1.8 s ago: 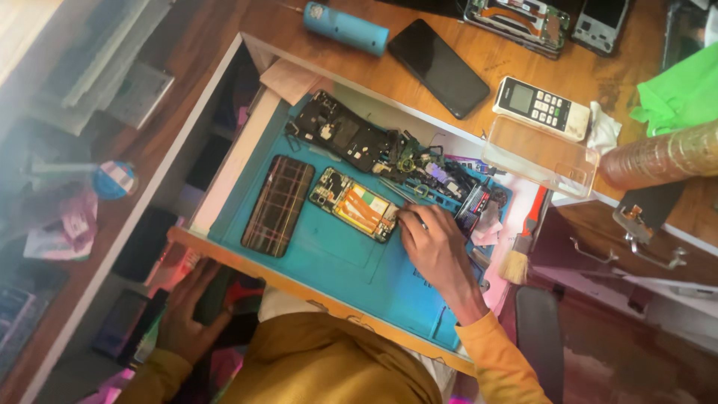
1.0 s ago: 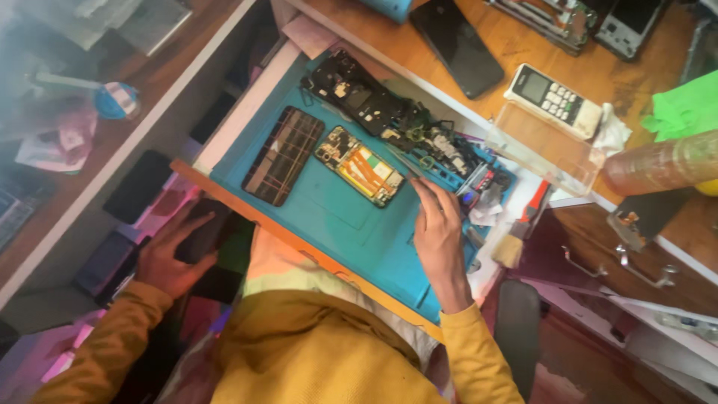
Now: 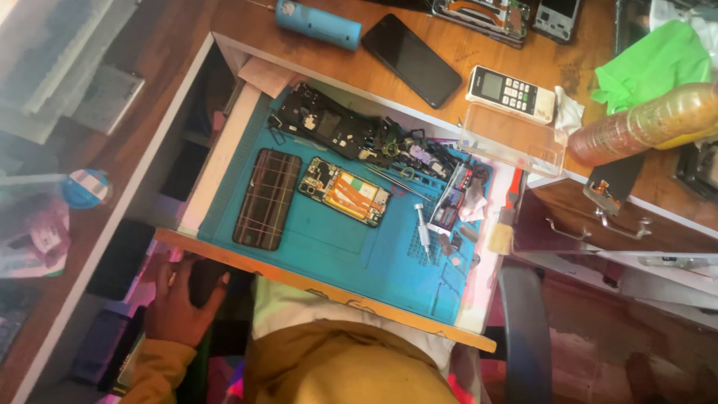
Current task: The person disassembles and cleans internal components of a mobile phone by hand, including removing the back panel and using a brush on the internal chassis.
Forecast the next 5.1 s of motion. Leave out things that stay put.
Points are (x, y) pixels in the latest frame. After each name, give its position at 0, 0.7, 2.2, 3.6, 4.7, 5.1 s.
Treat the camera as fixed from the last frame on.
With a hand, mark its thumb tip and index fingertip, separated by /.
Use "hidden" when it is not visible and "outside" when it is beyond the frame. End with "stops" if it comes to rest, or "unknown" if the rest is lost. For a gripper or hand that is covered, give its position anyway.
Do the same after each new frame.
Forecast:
mint green smartphone (main body): hidden hidden (382, 290) (363, 290) (376, 333) (359, 334)
mint green phone back panel: hidden hidden (382, 290) (363, 290) (376, 333) (359, 334)
left hand: (224, 285)/(196, 257) (223, 286)/(195, 260) (394, 290)/(385, 230) (402, 374)/(336, 223) (343, 287)/(333, 268) (343, 271)/(361, 266)
right hand: (636, 288)/(646, 278) (434, 320)/(431, 314) (465, 220)/(468, 210) (470, 224)/(472, 214) (400, 287)/(426, 273) (417, 264)/(408, 258)

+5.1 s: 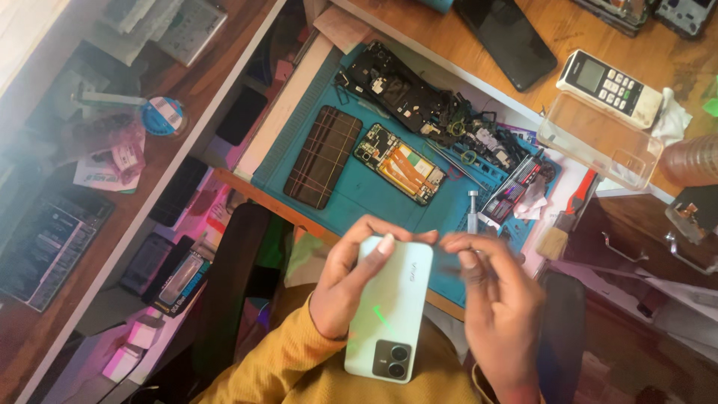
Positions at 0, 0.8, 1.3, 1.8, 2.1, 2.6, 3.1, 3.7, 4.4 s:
mint green smartphone (main body): (389, 309) (392, 305) (392, 308) (391, 310) (395, 319) (391, 320) (393, 321) (398, 324) (401, 328)
mint green phone back panel: (389, 309) (392, 305) (392, 308) (391, 310) (395, 319) (391, 320) (393, 321) (398, 324) (401, 328)
small thin metal pry blade: (450, 264) (433, 262) (430, 263) (429, 257) (434, 272) (435, 273) (437, 270) (448, 276) (456, 279)
left hand: (386, 243)/(405, 242) (383, 239)/(396, 241) (413, 277)/(401, 245) (412, 277)/(396, 247) (418, 289)/(395, 255) (418, 293)/(393, 258) (422, 295)/(396, 263) (429, 304)/(407, 272) (430, 309)/(409, 276)
right hand: (462, 254)/(454, 246) (440, 270)/(442, 256) (432, 269)/(445, 266) (437, 265)/(438, 256) (434, 281)/(442, 275) (444, 282)/(444, 272) (445, 282)/(448, 269) (455, 283)/(458, 278) (460, 296)/(460, 284)

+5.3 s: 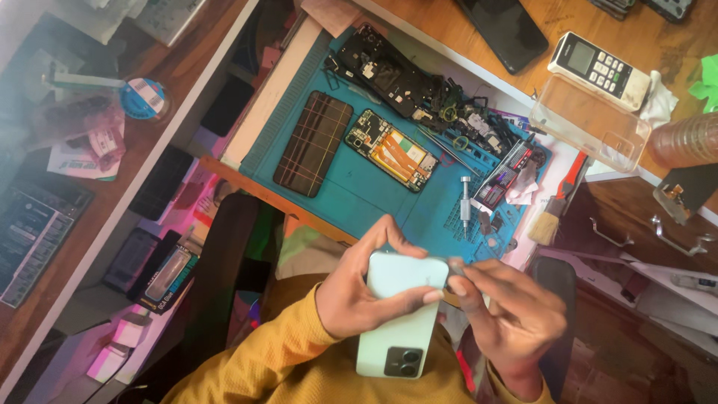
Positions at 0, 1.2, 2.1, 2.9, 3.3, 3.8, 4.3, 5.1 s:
small thin metal pry blade: (454, 267) (454, 266) (502, 215) hidden hidden hidden hidden hidden
left hand: (434, 298)/(416, 259) (444, 322)/(435, 244) (448, 313)/(433, 247) (440, 309)/(424, 232) (443, 315)/(418, 242) (440, 305)/(425, 240) (431, 268)/(423, 246) (430, 261)/(415, 252)
right hand: (461, 277)/(467, 265) (467, 272)/(468, 268) (511, 217)/(523, 216) (426, 271)/(435, 245) (438, 264)/(435, 249) (441, 269)/(429, 253) (437, 260)/(445, 233) (431, 285)/(425, 240)

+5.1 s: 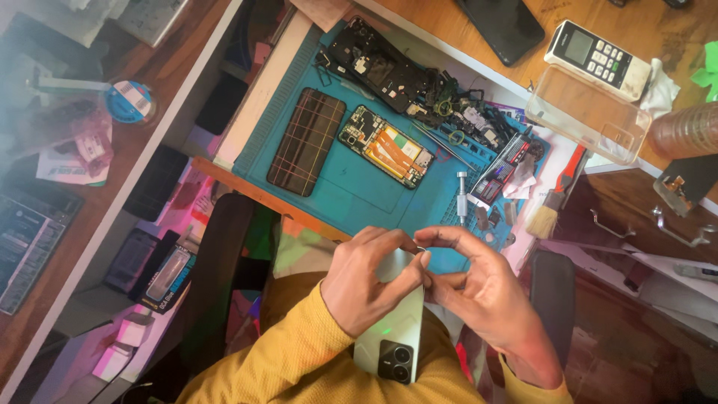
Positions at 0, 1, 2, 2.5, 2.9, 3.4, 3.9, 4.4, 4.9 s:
mint green smartphone (main body): (395, 315) (404, 308) (413, 183) (406, 182) (403, 187) (404, 183) (401, 180) (396, 182) (392, 185)
mint green phone back panel: (393, 315) (389, 306) (396, 177) (392, 176) (391, 182) (390, 177) (387, 177) (382, 177) (377, 177)
left hand: (426, 263)/(411, 253) (415, 279)/(400, 244) (413, 185)/(383, 141) (402, 189)/(384, 146) (396, 203)/(383, 152) (399, 198)/(373, 135) (395, 194)/(372, 128) (392, 183)/(375, 124) (386, 178)/(368, 121)
right hand: (428, 286)/(421, 239) (416, 307)/(410, 234) (416, 190)/(417, 173) (401, 199)/(409, 185) (400, 208)/(405, 186) (397, 220)/(401, 165) (396, 226)/(401, 162) (393, 228)/(400, 166) (391, 238)/(399, 177)

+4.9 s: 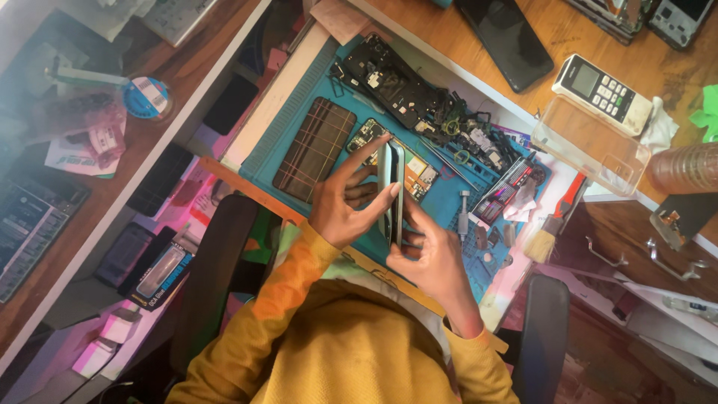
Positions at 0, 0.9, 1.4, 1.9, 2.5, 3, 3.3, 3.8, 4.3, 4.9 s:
mint green smartphone (main body): (399, 198) (405, 193) (401, 193) (397, 196) (381, 200) (396, 206) (402, 205) stops
mint green phone back panel: (385, 189) (390, 188) (384, 188) (381, 190) (370, 195) (386, 197) (387, 195) (378, 200) (370, 200) (370, 203)
left hand: (395, 191)/(381, 135) (394, 241)/(380, 150) (394, 242)/(373, 148) (384, 232)/(369, 152) (385, 209)/(355, 127) (381, 209)/(402, 140) (380, 210)/(399, 133) (387, 211)/(397, 165) (375, 213)/(372, 174) (372, 216)/(365, 177)
right hand: (394, 249)/(405, 190) (398, 247)/(408, 193) (400, 250)/(410, 195) (399, 250)/(407, 198) (394, 254)/(398, 204) (397, 225)/(401, 189) (399, 221)/(403, 201) (408, 219)/(408, 203) (408, 219)/(407, 207) (413, 221)/(410, 199)

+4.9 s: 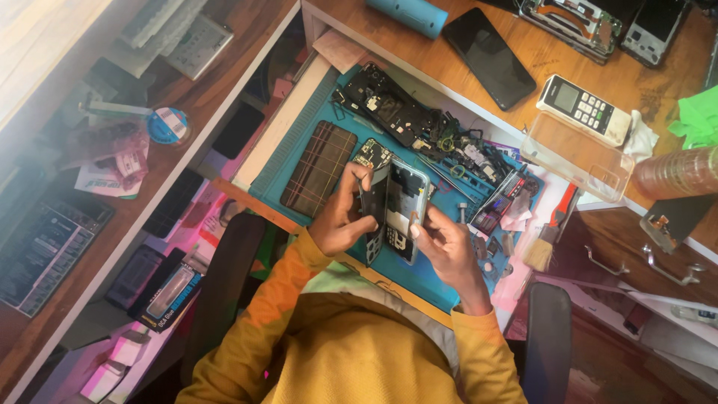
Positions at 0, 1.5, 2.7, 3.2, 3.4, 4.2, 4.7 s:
mint green smartphone (main body): (405, 211) (420, 225) (431, 230) (463, 230) (481, 228) (472, 229) (427, 225)
mint green phone back panel: (374, 211) (383, 220) (376, 227) (346, 202) (340, 194) (372, 239) (360, 249)
left hand: (375, 224)/(368, 187) (398, 193)/(412, 149) (390, 240)/(395, 222) (355, 200)/(361, 177) (352, 197)/(338, 165) (336, 199)/(357, 229) (381, 259)/(371, 220)
right hand: (413, 228)/(410, 208) (422, 220)/(422, 237) (441, 207)/(428, 201) (487, 205)/(462, 192) (501, 204)/(487, 192) (506, 220)/(495, 203) (485, 225)/(452, 199)

